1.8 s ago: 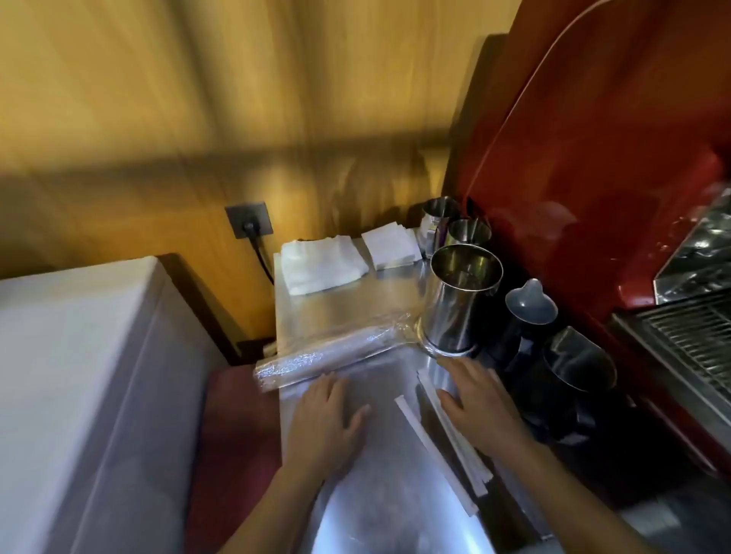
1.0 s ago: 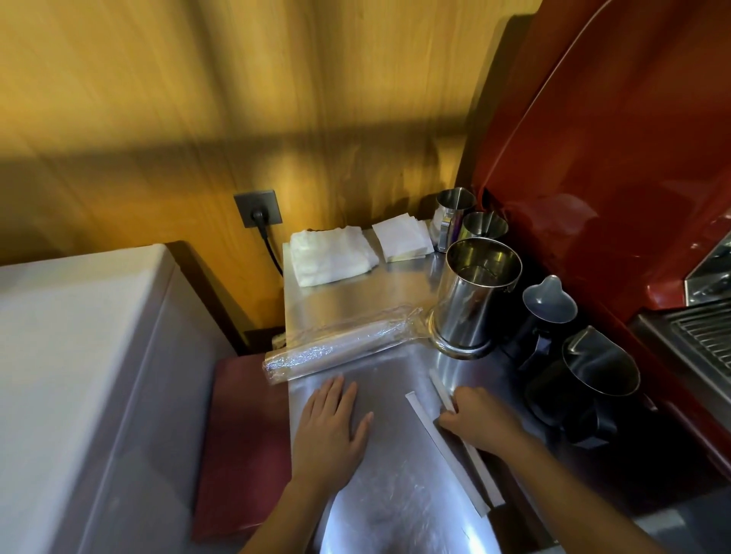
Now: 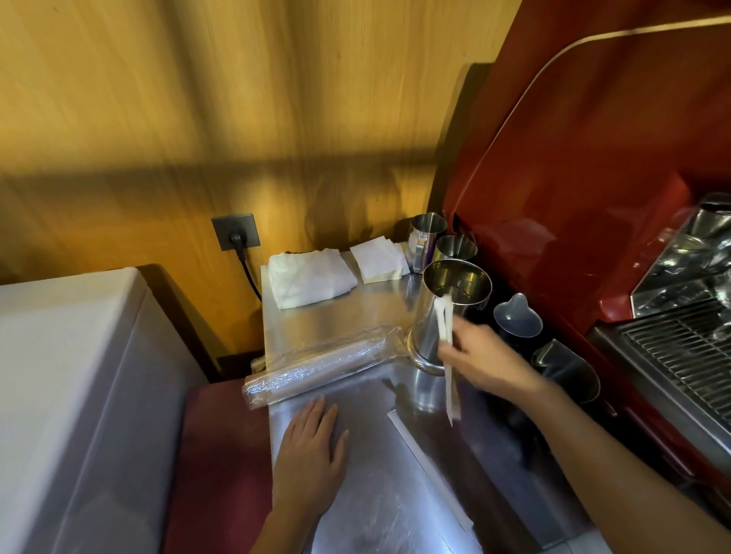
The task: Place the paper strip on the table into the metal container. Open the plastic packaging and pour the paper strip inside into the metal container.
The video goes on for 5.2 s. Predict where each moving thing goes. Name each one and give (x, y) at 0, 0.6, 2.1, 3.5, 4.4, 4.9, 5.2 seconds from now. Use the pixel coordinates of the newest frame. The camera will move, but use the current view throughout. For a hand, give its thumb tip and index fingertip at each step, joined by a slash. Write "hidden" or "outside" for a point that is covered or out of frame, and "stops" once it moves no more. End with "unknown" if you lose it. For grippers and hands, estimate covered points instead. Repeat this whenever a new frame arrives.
pair of white paper-wrapped straws: (448, 359) (454, 280) hidden hidden hidden hidden hidden
single white paper-wrapped straw: (429, 468) (429, 468) (409, 334) hidden hidden hidden hidden
clear plastic bag: (326, 366) (326, 366) (326, 366) (331, 366) (341, 410) (348, 407) (347, 404)
bundle of white paper-wrapped straws: (320, 369) (320, 369) (320, 369) (328, 367) (345, 417) (352, 434) (356, 437)
left hand: (343, 439)/(333, 413) (343, 438)/(333, 413) (342, 439)/(334, 416) (318, 391)/(315, 361) (336, 391)/(334, 382) (343, 398)/(341, 388) (353, 416)/(347, 400)
right hand: (437, 344)/(435, 343) (456, 267)/(463, 265) (403, 310)/(414, 311) (361, 354)/(353, 337) (347, 382)/(347, 379) (334, 367)/(346, 355) (352, 360)/(356, 360)

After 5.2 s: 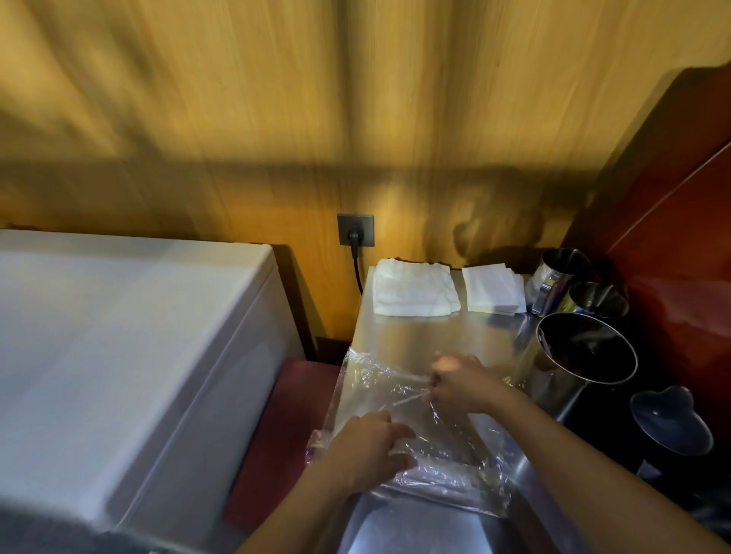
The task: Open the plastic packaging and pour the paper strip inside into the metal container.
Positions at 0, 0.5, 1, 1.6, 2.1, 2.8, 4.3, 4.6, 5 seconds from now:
clear plastic bag: (413, 434) (411, 408) (414, 398) (411, 395) (401, 373) (375, 289) (427, 246) (433, 266) (420, 334)
bundle of white paper-wrapped straws: (413, 472) (393, 490) (395, 488) (380, 478) (379, 470) (424, 384) (501, 357) (556, 362) (529, 400)
left hand: (414, 452)/(414, 431) (404, 439)/(397, 438) (393, 442)/(387, 433) (442, 311)/(453, 287) (428, 296)/(426, 254) (479, 187)/(469, 204) (515, 182)/(498, 190) (492, 197)/(474, 202) (426, 257)/(416, 264)
right hand: (429, 390)/(434, 392) (444, 332)/(457, 339) (456, 311)/(469, 321) (439, 321)/(446, 322) (482, 318)/(482, 317) (473, 334)/(473, 331) (581, 339)/(583, 341) (640, 305)/(648, 308) (596, 311)/(598, 316)

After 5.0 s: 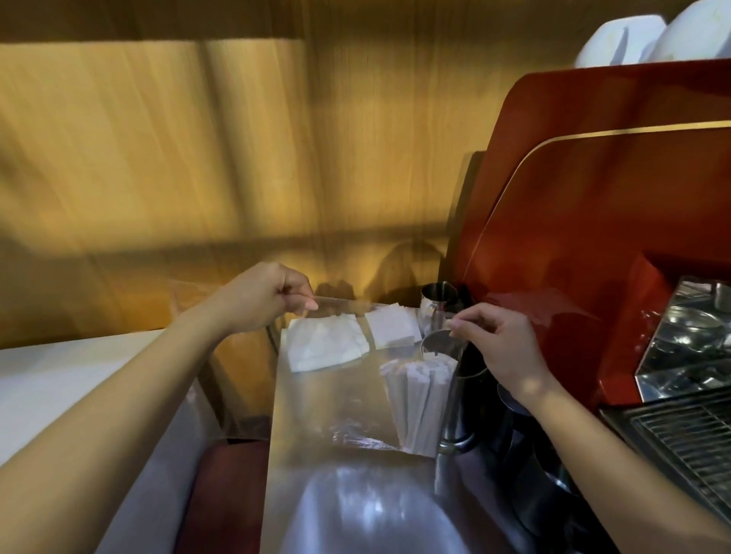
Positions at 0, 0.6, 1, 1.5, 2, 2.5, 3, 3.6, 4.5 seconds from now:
clear plastic bag: (326, 371) (321, 401) (316, 400) (324, 406) (318, 381) (346, 339) (420, 284) (507, 252) (552, 254)
bundle of white paper-wrapped straws: (418, 402) (375, 431) (384, 421) (379, 450) (358, 442) (364, 404) (421, 367) (541, 365) (623, 371)
left hand: (318, 305)/(312, 313) (362, 347)/(356, 350) (346, 356)/(341, 351) (316, 331)/(318, 338) (334, 305)/(327, 316) (358, 261)/(358, 265) (415, 188)/(409, 200) (475, 150)/(474, 160) (515, 160)/(516, 167)
right hand: (445, 321)/(444, 324) (390, 339)/(390, 343) (423, 336)/(419, 347) (438, 332)/(434, 342) (461, 335)/(456, 349) (459, 368)/(461, 364) (497, 375)/(498, 370) (680, 344)/(685, 344) outside

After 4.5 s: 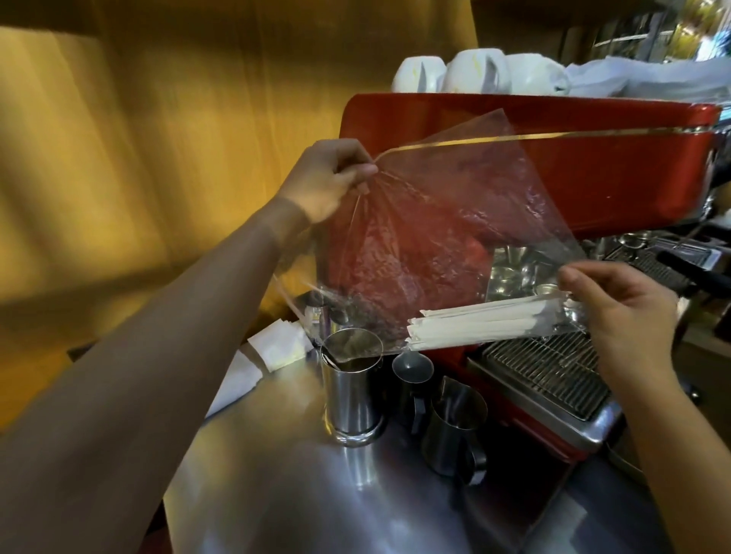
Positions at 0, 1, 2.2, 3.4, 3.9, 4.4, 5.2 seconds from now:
clear plastic bag: (417, 246) (350, 269) (333, 264) (310, 268) (305, 286) (304, 257) (283, 239)
bundle of white paper-wrapped straws: (482, 323) (394, 331) (378, 319) (364, 334) (370, 341) (370, 330) (369, 355)
left hand: (371, 171)/(373, 176) (290, 210)/(291, 220) (281, 210)/(287, 215) (231, 236)/(231, 237) (261, 316)/(256, 316) (240, 307)/(235, 308) (219, 282)/(218, 287)
right hand: (561, 266)/(566, 263) (466, 236)/(466, 238) (429, 238)/(427, 241) (381, 233)/(390, 230) (382, 305)/(379, 300) (387, 259)/(389, 266) (389, 246)/(395, 251)

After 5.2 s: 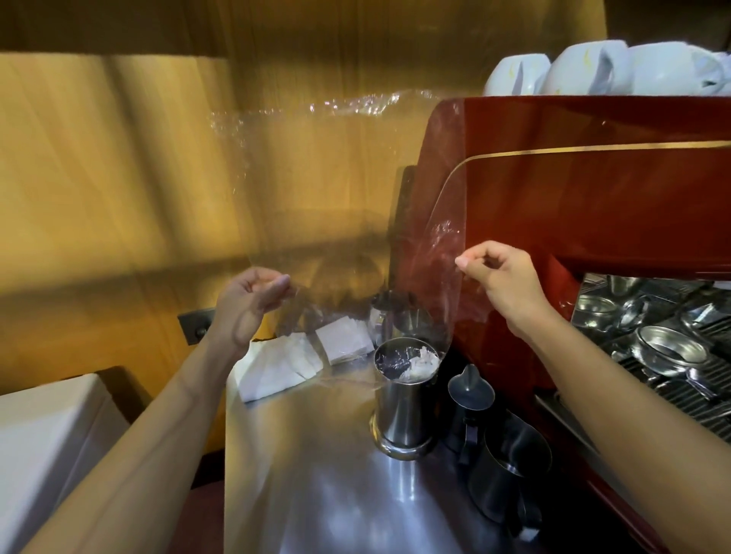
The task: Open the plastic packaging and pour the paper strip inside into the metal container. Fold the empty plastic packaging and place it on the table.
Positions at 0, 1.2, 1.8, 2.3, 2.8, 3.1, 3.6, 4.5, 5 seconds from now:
clear plastic bag: (348, 242) (329, 316) (298, 344) (290, 328) (304, 402) (306, 398) (283, 423) (328, 356) (315, 362)
left hand: (288, 276)/(286, 281) (237, 322)/(244, 331) (199, 356)/(208, 363) (177, 361)/(194, 346) (178, 361)/(202, 356) (207, 352)/(206, 337) (261, 332)/(265, 326) (207, 319)/(247, 319) (273, 371)/(264, 369)
right hand: (456, 259)/(460, 266) (412, 291)/(409, 294) (381, 327)/(379, 330) (382, 320)/(371, 312) (395, 328)/(382, 332) (400, 331)/(384, 328) (340, 370)/(325, 339) (374, 333)/(370, 328) (360, 346)/(358, 342)

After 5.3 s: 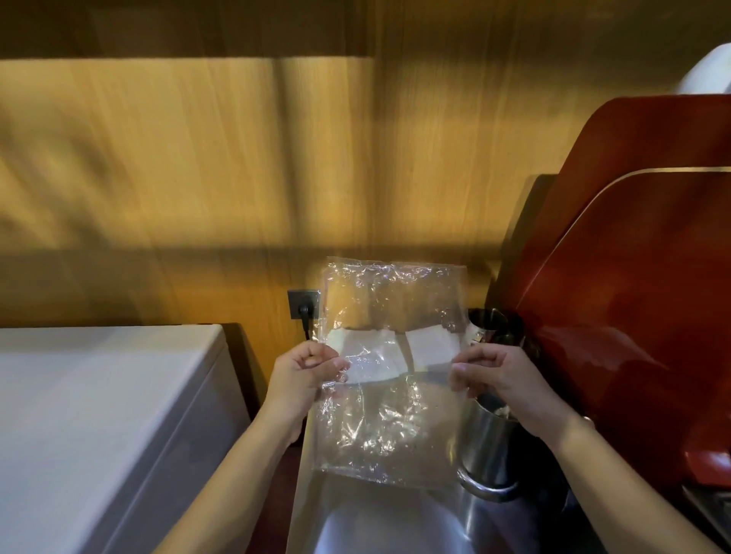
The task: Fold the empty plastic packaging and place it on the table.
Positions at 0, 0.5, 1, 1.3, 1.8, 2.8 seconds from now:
clear plastic bag: (392, 371) (396, 383) (399, 435) (398, 434) (385, 472) (380, 460)
left hand: (347, 363)/(340, 360) (333, 368)/(337, 361) (311, 392)/(322, 403) (296, 402)/(315, 409) (392, 444)/(391, 441) (356, 439)/(339, 442)
right hand: (451, 368)/(450, 366) (459, 371)/(456, 367) (473, 388)/(470, 393) (446, 380)/(446, 376) (395, 391)/(388, 388) (405, 426)/(414, 406)

